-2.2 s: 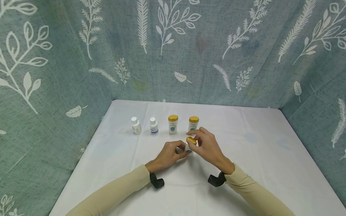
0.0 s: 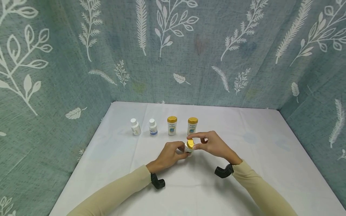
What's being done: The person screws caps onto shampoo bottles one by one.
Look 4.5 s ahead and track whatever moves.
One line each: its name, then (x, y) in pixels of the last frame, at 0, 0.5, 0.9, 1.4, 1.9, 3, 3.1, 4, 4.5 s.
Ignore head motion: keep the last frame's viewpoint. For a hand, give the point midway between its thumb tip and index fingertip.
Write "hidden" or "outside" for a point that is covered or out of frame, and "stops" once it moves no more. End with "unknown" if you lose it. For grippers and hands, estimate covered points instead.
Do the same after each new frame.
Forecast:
small white bottle with green label: (188, 149) (188, 149) (188, 149) (189, 149) (189, 149) (189, 149) (189, 149) (205, 139) (216, 131)
yellow screw cap: (190, 143) (190, 143) (190, 142) (191, 142) (191, 142) (191, 142) (191, 142) (208, 131) (219, 124)
left hand: (182, 152) (182, 153) (182, 152) (183, 152) (183, 152) (183, 152) (183, 152) (198, 141) (208, 133)
right hand: (183, 143) (182, 145) (183, 144) (183, 143) (184, 144) (185, 145) (185, 145) (202, 134) (213, 126)

